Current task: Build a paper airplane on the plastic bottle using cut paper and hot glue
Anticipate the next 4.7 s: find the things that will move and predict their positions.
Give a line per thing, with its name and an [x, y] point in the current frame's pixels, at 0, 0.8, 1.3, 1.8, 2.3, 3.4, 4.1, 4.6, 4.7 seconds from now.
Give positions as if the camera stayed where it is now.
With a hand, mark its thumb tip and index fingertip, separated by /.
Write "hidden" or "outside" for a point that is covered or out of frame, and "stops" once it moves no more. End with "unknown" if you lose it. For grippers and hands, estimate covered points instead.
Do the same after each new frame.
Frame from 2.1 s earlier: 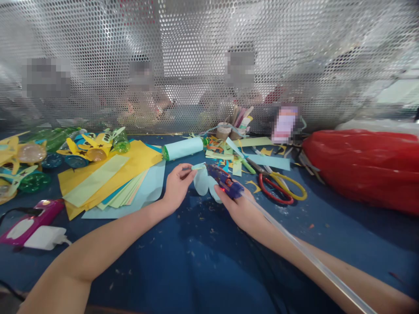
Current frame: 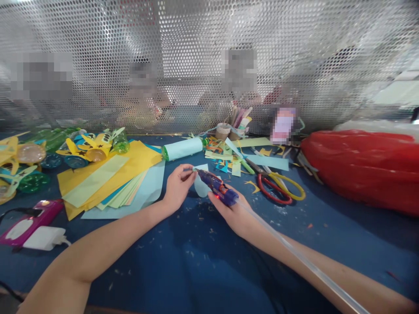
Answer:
dark blue hot glue gun: [219, 188] [225, 183] [220, 188] [223, 183] [226, 182] [219, 188] [223, 184] [257, 178] [277, 176]
right hand: [211, 191]/[211, 192] [215, 186]/[215, 186] [212, 190]/[212, 191] [214, 187]/[216, 189] [216, 186]/[217, 190] [209, 192]/[213, 197] [215, 186]/[215, 189] [245, 176]/[236, 186] [261, 173]/[247, 182]

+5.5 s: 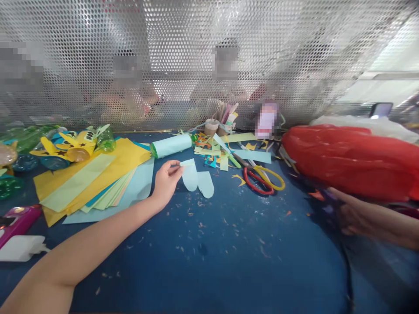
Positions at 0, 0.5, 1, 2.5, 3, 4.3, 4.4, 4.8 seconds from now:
right hand: [322, 188]/[329, 204] [214, 170]/[209, 169] [196, 164]/[196, 165] [192, 161]/[194, 163] [192, 161]/[195, 163] [192, 164]/[192, 164] [191, 164]/[192, 165] [191, 167]/[189, 164]

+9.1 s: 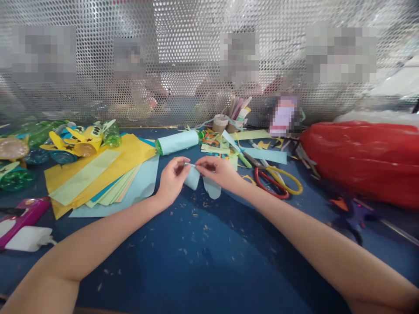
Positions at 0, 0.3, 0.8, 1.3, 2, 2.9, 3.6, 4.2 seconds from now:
left hand: [190, 164]/[190, 162] [186, 162]/[185, 161] [196, 170]/[196, 170] [191, 166]/[190, 165] [193, 167]/[192, 166] [196, 171]/[198, 168] [200, 175]/[198, 171] [196, 172]/[198, 168]
right hand: [197, 167]/[195, 168] [191, 165]/[191, 166] [204, 175]/[202, 174] [193, 165]/[195, 168] [207, 170]/[199, 167] [203, 172]/[204, 171] stops

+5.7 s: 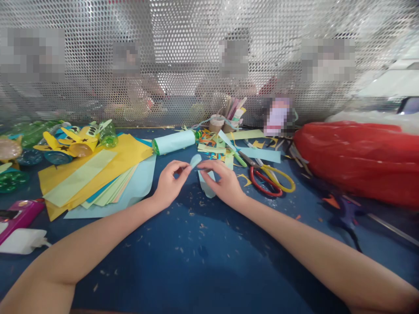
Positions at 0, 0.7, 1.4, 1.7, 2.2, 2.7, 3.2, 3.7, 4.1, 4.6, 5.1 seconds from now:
light blue rounded paper wing: [195, 162] [226, 164] hidden hidden hidden hidden hidden hidden hidden hidden [227, 172]
green bottle wrapped in light blue paper: [175, 141] [175, 141] [175, 141] [175, 141] [175, 141] [174, 142] [175, 140] [176, 140] [186, 148] [185, 150] [188, 151]
left hand: [190, 167]/[191, 169] [191, 171]/[196, 172] [190, 171]/[195, 173] [190, 172]/[195, 173] [183, 153]/[185, 150] [159, 156]/[153, 149] [156, 148]/[154, 144] [165, 150]/[160, 135] [166, 154]/[169, 140] [167, 162]/[171, 140] [170, 161]/[169, 133]
right hand: [203, 171]/[197, 168] [222, 150]/[220, 154] [208, 171]/[207, 171] [210, 168]/[207, 169] [209, 167]/[206, 168] [209, 167]/[206, 169] [209, 168]/[206, 169] [211, 165]/[207, 162] [216, 158]/[227, 138] [216, 160]/[218, 142] [224, 151]/[224, 146]

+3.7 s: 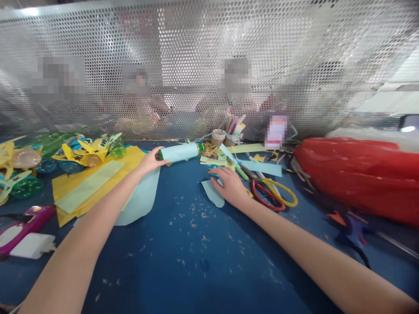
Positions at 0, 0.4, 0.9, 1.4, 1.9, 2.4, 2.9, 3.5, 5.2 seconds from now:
dark blue hot glue gun: [354, 227] [354, 227] [354, 227] [354, 227] [354, 227] [354, 227] [354, 227] [354, 227] [344, 183]
green bottle wrapped in light blue paper: [180, 153] [189, 160] [188, 162] [191, 163] [187, 167] [181, 165] stops
left hand: [170, 162]/[165, 148] [170, 166]/[173, 152] [171, 173]/[175, 153] [174, 172]/[174, 146] [171, 166]/[174, 159] [170, 164]/[171, 158] [178, 165]/[178, 153] [183, 178]/[184, 154] [183, 170]/[178, 153]
right hand: [213, 177]/[209, 174] [217, 171]/[227, 152] [217, 172]/[219, 155] [225, 163]/[226, 159] [224, 161]/[225, 158] [212, 179]/[212, 179] [211, 178]/[208, 177] [211, 183]/[207, 185] [324, 185]/[325, 192]

